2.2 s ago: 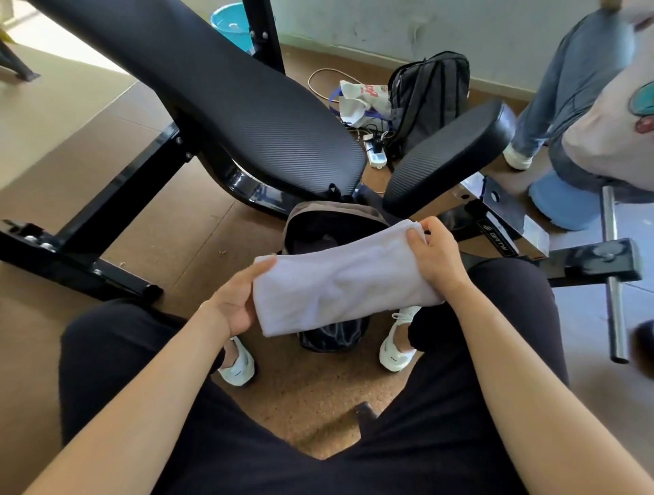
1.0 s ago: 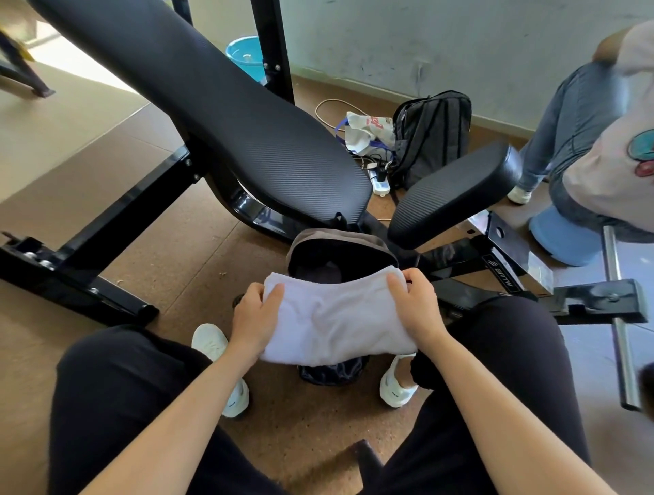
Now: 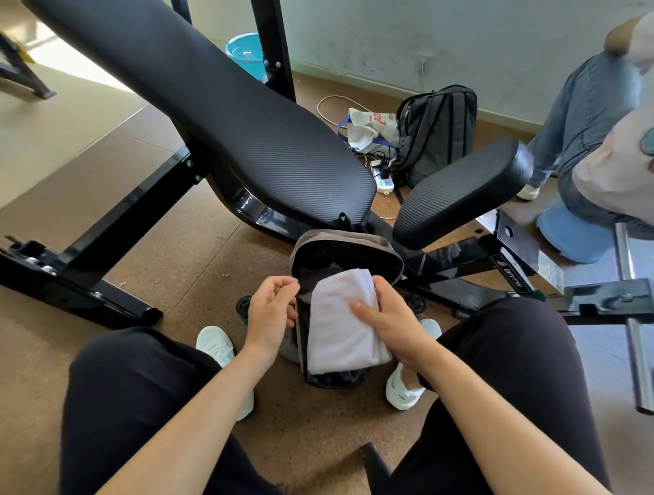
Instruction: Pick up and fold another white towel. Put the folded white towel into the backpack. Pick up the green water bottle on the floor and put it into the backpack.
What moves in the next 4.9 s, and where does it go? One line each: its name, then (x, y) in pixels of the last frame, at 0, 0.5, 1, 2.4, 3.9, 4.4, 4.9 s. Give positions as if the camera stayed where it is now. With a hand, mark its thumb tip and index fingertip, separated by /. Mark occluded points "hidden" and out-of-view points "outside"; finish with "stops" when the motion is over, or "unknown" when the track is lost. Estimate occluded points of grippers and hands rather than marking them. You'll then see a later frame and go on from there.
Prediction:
white towel: (342, 322) (339, 307) (344, 316) (333, 288) (318, 300) stops
gray and black backpack: (342, 304) (342, 304) (342, 304) (342, 304) (342, 304) (333, 295) (322, 298)
green water bottle: (415, 305) (415, 305) (415, 305) (415, 305) (402, 307) (402, 314) (415, 315)
left hand: (294, 283)/(299, 284) (338, 322)/(327, 302) (331, 328)/(326, 284) (321, 300)/(337, 282) (333, 307)/(337, 304) (386, 297)/(373, 287) (367, 284)/(358, 289)
right hand: (348, 301)/(353, 288) (352, 306)/(362, 254) (347, 292)/(337, 294) (372, 256)/(371, 245) (406, 292)/(407, 289) (403, 317)/(411, 295) (414, 306)/(431, 302)

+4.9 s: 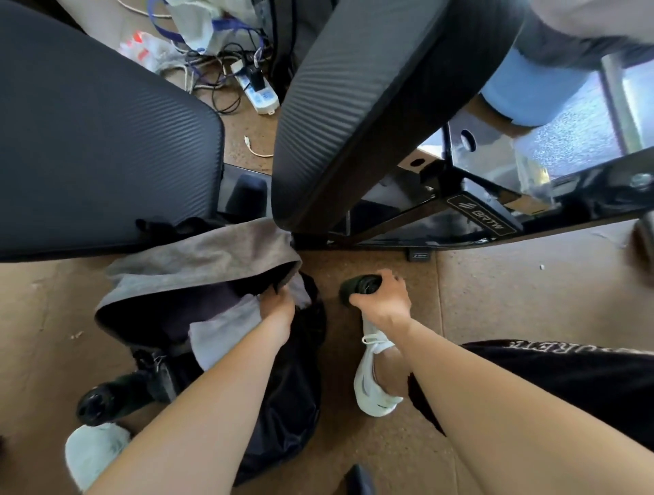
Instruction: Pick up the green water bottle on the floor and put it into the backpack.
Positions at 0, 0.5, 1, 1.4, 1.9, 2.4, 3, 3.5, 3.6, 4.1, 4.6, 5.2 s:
gray and black backpack: (220, 332) (188, 361) (171, 382) (188, 375) (185, 363) (183, 361) (165, 385) (163, 378) (163, 378) (163, 378) (163, 378) (176, 366)
green water bottle: (361, 289) (332, 296) (271, 330) (263, 333) (248, 315) (227, 321) (198, 335) (253, 320) (249, 330) (224, 345) (241, 340) (251, 340)
left hand: (279, 281)/(273, 287) (256, 321)/(245, 319) (270, 361)/(256, 337) (284, 355)/(245, 331) (262, 332)/(236, 317) (246, 328)/(216, 319) (231, 329)/(127, 296) (221, 309)/(206, 320) (220, 322)/(207, 335) (217, 315)/(191, 320) (261, 313)/(222, 300) (219, 309)/(219, 318)
right hand: (353, 296)/(375, 275) (342, 271)/(359, 264) (239, 334)/(276, 303) (253, 297)/(267, 303) (296, 347)/(291, 342) (302, 335)/(295, 328) (279, 351)/(240, 311) (282, 349)/(289, 333) (285, 349)/(291, 331) (291, 340)/(287, 327) (283, 350)/(270, 315) (244, 360)/(259, 320)

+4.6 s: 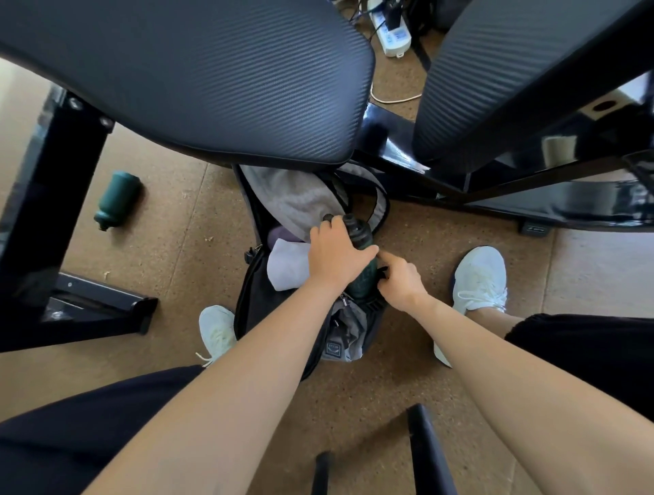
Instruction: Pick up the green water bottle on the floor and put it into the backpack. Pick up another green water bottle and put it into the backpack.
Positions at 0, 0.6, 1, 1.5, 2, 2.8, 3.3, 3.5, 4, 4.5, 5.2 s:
gray and black backpack: (307, 267) (305, 268) (299, 273) (288, 280) (288, 275) (271, 304) (305, 275) (310, 282) (259, 287) (367, 249) (408, 235)
green water bottle: (360, 260) (368, 262) (367, 274) (356, 295) (356, 301) (369, 314) hidden hidden hidden hidden hidden
green water bottle: (118, 200) (118, 200) (118, 200) (118, 200) (118, 200) (118, 200) (118, 200) (118, 200) (118, 200) (118, 200) (126, 228)
left hand: (377, 243)/(343, 226) (340, 233)/(334, 242) (328, 239)/(334, 246) (318, 245)/(326, 248) (323, 248)/(328, 253) (237, 223)/(244, 220) (267, 234)/(277, 233) (260, 267)/(268, 264) (138, 272)/(150, 273) (133, 238)/(122, 230) (171, 251)/(157, 245)
right hand: (385, 282)/(376, 250) (355, 279)/(369, 251) (364, 306)/(376, 271) (350, 285)/(379, 267) (355, 307)/(368, 274) (327, 222)/(330, 219) (357, 192)/(368, 158) (364, 224)/(367, 185) (205, 261)/(210, 250) (163, 239)/(158, 219) (181, 242)/(153, 213)

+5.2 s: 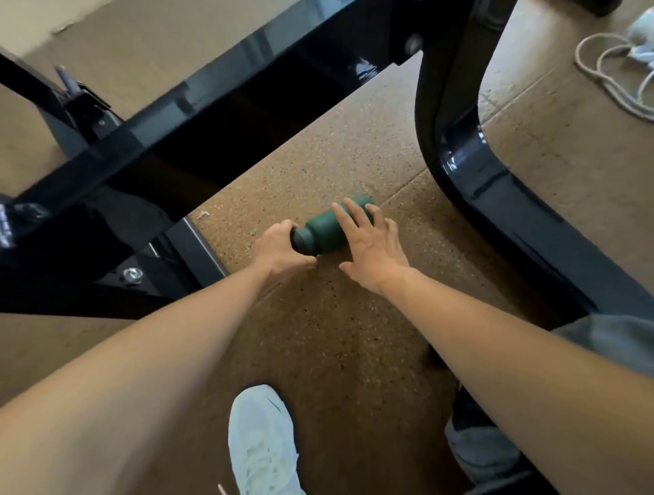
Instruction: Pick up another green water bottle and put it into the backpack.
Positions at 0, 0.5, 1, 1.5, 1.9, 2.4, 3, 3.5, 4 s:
gray and black backpack: (552, 408) (552, 408) (552, 408) (552, 408) (552, 408) (552, 408) (560, 443) (563, 427) (567, 426)
green water bottle: (331, 228) (395, 419) (599, 453) (641, 409) outside outside outside outside outside
left hand: (315, 260)/(300, 235) (426, 399)/(413, 325) (451, 429)/(494, 377) outside (528, 423)/(536, 421) (572, 389)/(515, 356) (533, 490)/(534, 493) outside outside/(488, 493)
right hand: (342, 262)/(339, 202) (373, 424)/(405, 329) (576, 420)/(621, 245) (647, 432)/outside outside outside outside outside outside

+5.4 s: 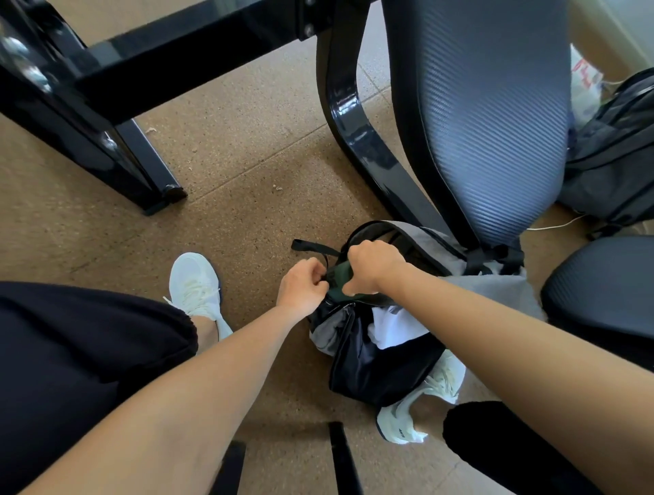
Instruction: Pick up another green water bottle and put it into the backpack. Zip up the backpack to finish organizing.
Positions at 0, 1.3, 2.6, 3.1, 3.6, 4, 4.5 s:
gray and black backpack: (404, 311) (428, 325) (452, 333) (450, 325) (420, 324) (427, 311) (484, 359)
green water bottle: (343, 280) (390, 301) (390, 302) (387, 285) (382, 280) stops
left hand: (324, 285)/(325, 274) (373, 298)/(374, 258) (361, 305)/(372, 279) (361, 288)/(353, 255) (361, 373)/(329, 348) (378, 320)/(349, 317) (411, 321)/(415, 322)
right hand: (348, 288)/(363, 270) (415, 260)/(403, 277) (440, 256)/(431, 267) (429, 257)/(411, 268) (489, 328)/(523, 299) (496, 323)/(504, 306) (583, 287)/(578, 300)

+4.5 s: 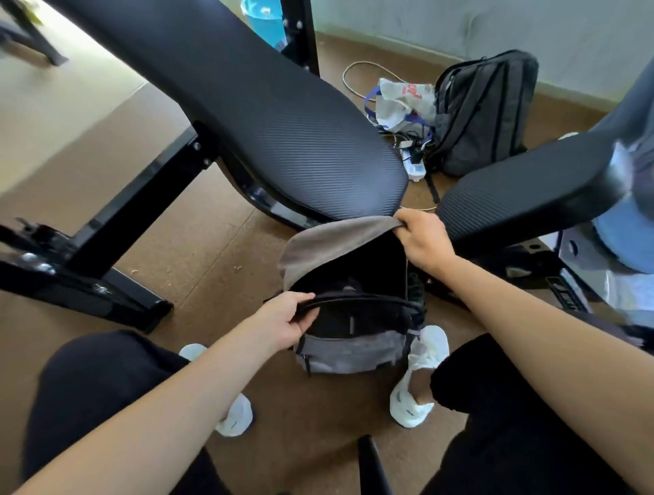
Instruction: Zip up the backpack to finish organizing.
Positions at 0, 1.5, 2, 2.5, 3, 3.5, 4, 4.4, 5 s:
gray and black backpack: (353, 296) (328, 279) (333, 280) (334, 281) (334, 279) (327, 270) (315, 269) (323, 269) (338, 279)
left hand: (314, 299)/(316, 299) (263, 290)/(271, 289) (287, 290)/(285, 293) (279, 294)/(271, 293) (272, 248)/(274, 254) (291, 235)/(285, 245) (266, 224)/(268, 221) (291, 247)/(285, 250) (317, 251)/(316, 218)
right hand: (398, 225)/(400, 234) (368, 249)/(361, 248) (368, 240)/(366, 234) (370, 251)/(369, 249) (339, 272)/(342, 267) (305, 254)/(312, 235) (279, 225)/(294, 244) (293, 237)/(303, 249) (393, 236)/(378, 244)

